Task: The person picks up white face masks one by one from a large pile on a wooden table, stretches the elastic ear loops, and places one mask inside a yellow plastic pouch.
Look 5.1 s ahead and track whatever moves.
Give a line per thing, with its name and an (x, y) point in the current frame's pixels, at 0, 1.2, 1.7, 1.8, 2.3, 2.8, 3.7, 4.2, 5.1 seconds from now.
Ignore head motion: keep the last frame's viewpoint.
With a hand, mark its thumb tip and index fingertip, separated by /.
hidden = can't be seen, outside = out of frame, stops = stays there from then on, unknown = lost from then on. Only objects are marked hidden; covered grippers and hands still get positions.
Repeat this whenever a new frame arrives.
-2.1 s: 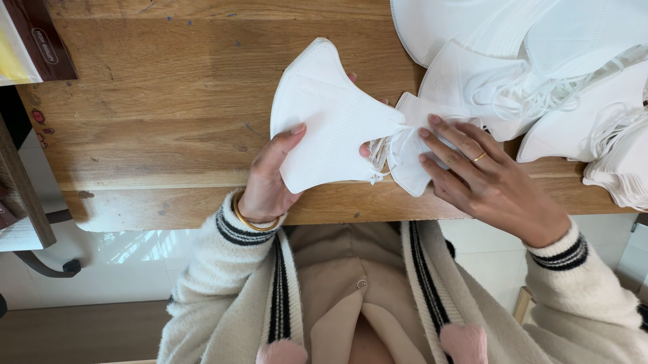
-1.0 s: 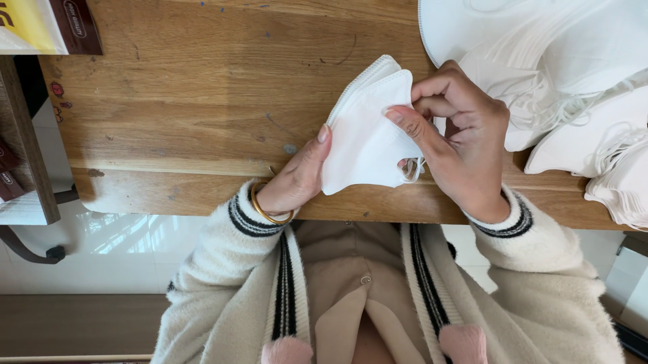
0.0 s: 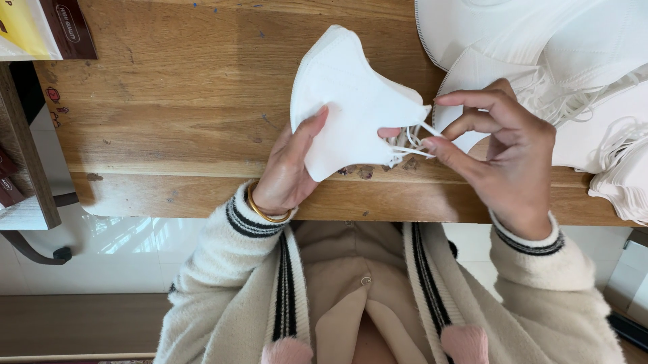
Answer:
stack of white face masks: (346, 106) (344, 105) (347, 106) (349, 107) (366, 114) (383, 120) (388, 136) (391, 113) (399, 120)
white face mask: (476, 86) (476, 86) (509, 112) (530, 103) (373, 147) (387, 137) hidden hidden hidden
left hand: (325, 112)/(342, 90) (326, 115)/(342, 94) (329, 113)/(349, 99) (332, 112)/(351, 100) (317, 96)/(384, 83) (333, 105)/(387, 100) (388, 135)/(405, 149) (380, 139)/(373, 150) (336, 124)/(318, 74)
right hand: (421, 135)/(441, 99) (477, 108)/(510, 52) (517, 87)/(529, 89) (542, 91)/(547, 94) (398, 175)/(390, 169) (387, 177)/(366, 177) (387, 187)/(403, 126) (429, 181)/(529, 115) (416, 131)/(413, 100)

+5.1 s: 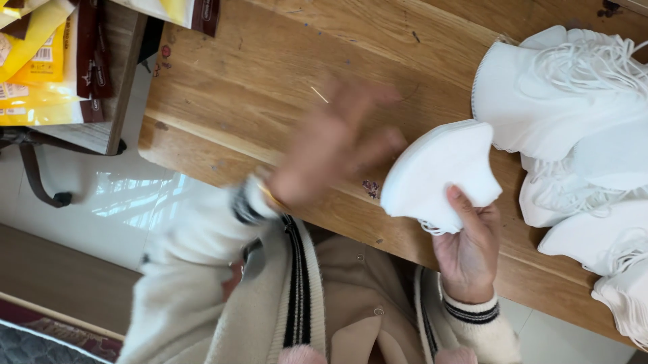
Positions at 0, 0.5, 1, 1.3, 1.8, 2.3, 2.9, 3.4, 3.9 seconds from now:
stack of white face masks: (443, 174) (453, 173) (452, 172) (465, 175) (503, 168) (434, 189) (367, 224) (367, 229) (411, 264)
yellow and brown plastic pouch: hidden hidden outside (369, 102) (392, 45) (364, 74) (383, 91) (451, 100) (455, 156)
left hand: (403, 156)/(398, 116) (160, 7)/outside outside (308, 76)/(315, 70) (322, 78)/(326, 59) (362, 120)/(355, 103) (377, 138)/(381, 128) (396, 158)/(374, 163) (390, 201)/(386, 199)
right hand: (456, 187)/(459, 162) (465, 184)/(471, 160) (466, 182)/(470, 160) (472, 183)/(479, 159) (513, 181)/(531, 161) (446, 202)/(458, 174) (380, 231)/(382, 168) (376, 240)/(407, 165) (429, 255)/(419, 208)

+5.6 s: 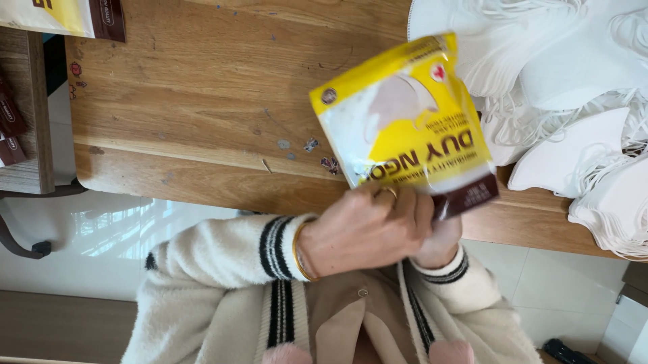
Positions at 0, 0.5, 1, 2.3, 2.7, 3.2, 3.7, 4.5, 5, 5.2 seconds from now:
yellow and brown plastic pouch: (407, 126) (394, 85) (417, 126) (402, 172) (394, 165) (387, 164) (392, 146) hidden hidden hidden
white face mask: hidden hidden hidden hidden hidden hidden hidden (472, 49) (470, 45) (413, 151)
left hand: (420, 199)/(414, 214) (406, 141)/(371, 172) (412, 187)/(354, 201) (397, 153)/(401, 145) (394, 150)/(381, 147) (375, 137)/(360, 145) (364, 132)/(365, 104) (359, 33)/(361, 9) unknown
right hand: (397, 178)/(398, 178) (389, 209)/(399, 142) (400, 190)/(405, 208) (410, 158)/(437, 168) (425, 157)/(444, 155) (443, 161)/(464, 144) (472, 122)/(485, 109) (467, 98)/(483, 76) (479, 73)/(474, 73) (452, 147)/(446, 143)

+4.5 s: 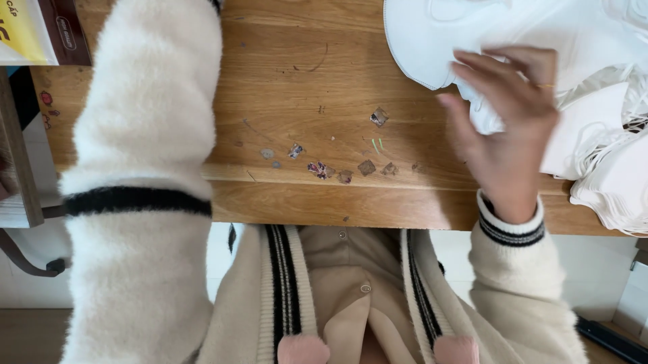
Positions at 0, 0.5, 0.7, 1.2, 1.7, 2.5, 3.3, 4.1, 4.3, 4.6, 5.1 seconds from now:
white face mask: (440, 35) (438, 32) (383, 155) (350, 150) (352, 157) (350, 153) (363, 144) (369, 170) (367, 168) (370, 170) (370, 165)
white face mask: hidden hidden hidden (441, 41) (441, 41) (476, 43) (377, 168) (372, 173) (370, 169) (372, 171) hidden
right hand: (441, 89)/(456, 63) (451, 61)/(445, 61) (423, 146)/(418, 143) (377, 140)/(387, 102) (426, 95)/(446, 77) (521, 69)/(511, 55) (387, 120)/(397, 114) (377, 123)/(389, 115) (380, 120)/(387, 103) (381, 117)/(381, 104) (433, 91)/(456, 41)

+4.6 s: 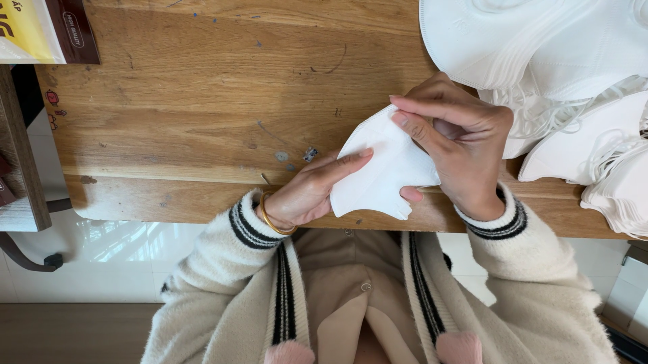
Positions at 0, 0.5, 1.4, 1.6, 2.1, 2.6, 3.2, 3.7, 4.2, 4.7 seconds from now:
white face mask: (380, 167) (379, 161) (376, 151) (364, 145) (367, 148) (374, 156) (380, 175) (387, 176) (376, 162) (375, 161)
white face mask: hidden (467, 32) (463, 39) (476, 32) (410, 186) (382, 174) (381, 178) hidden hidden hidden
left hand: (369, 155)/(400, 150) (367, 146)/(403, 124) (348, 123)/(402, 112) (329, 111)/(392, 106) (347, 130)/(391, 118) (353, 143)/(393, 138) (353, 147)/(396, 156) (374, 172)/(398, 161) (360, 153)/(401, 128) (352, 149)/(399, 126)
right hand: (393, 112)/(394, 98) (447, 84)/(474, 32) (476, 80)/(469, 64) (508, 61)/(498, 55) (439, 151)/(463, 83) (395, 133)/(416, 116) (398, 133)/(408, 111) (406, 118)/(415, 104) (448, 99)/(475, 62) (494, 76)/(477, 64)

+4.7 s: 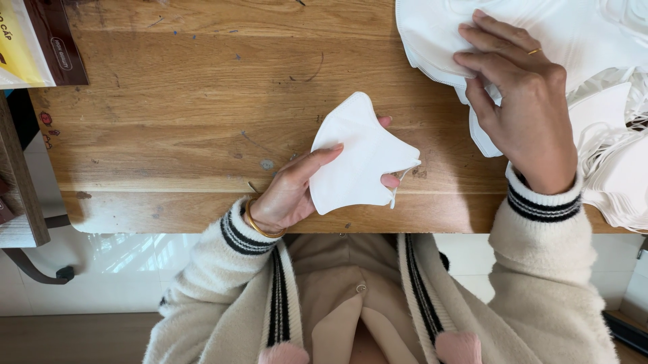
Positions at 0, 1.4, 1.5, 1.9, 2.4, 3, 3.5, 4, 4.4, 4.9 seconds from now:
white face mask: (359, 157) (353, 156) (352, 156) (357, 167) (363, 172) (341, 149) (339, 151) (349, 157) stops
white face mask: (443, 30) (358, 166) (356, 167) (358, 169) (363, 171) hidden hidden hidden hidden hidden
left hand: (333, 146)/(383, 122) (325, 141)/(359, 137) (324, 142)/(358, 138) (326, 145)/(359, 141) (358, 178)/(382, 167) (322, 140)/(355, 127) (326, 152)/(372, 121) (331, 156)/(378, 128) (330, 159)/(377, 129) (331, 160)/(373, 126)
right hand: (475, 68)/(457, 58) (375, 121)/(384, 104) (372, 121)/(383, 106) (373, 128)/(377, 110) (369, 135)/(380, 118) (374, 150)/(373, 117) (423, 134)/(435, 98) (451, 88)/(470, 58) (458, 85)/(466, 62) (456, 86)/(466, 63)

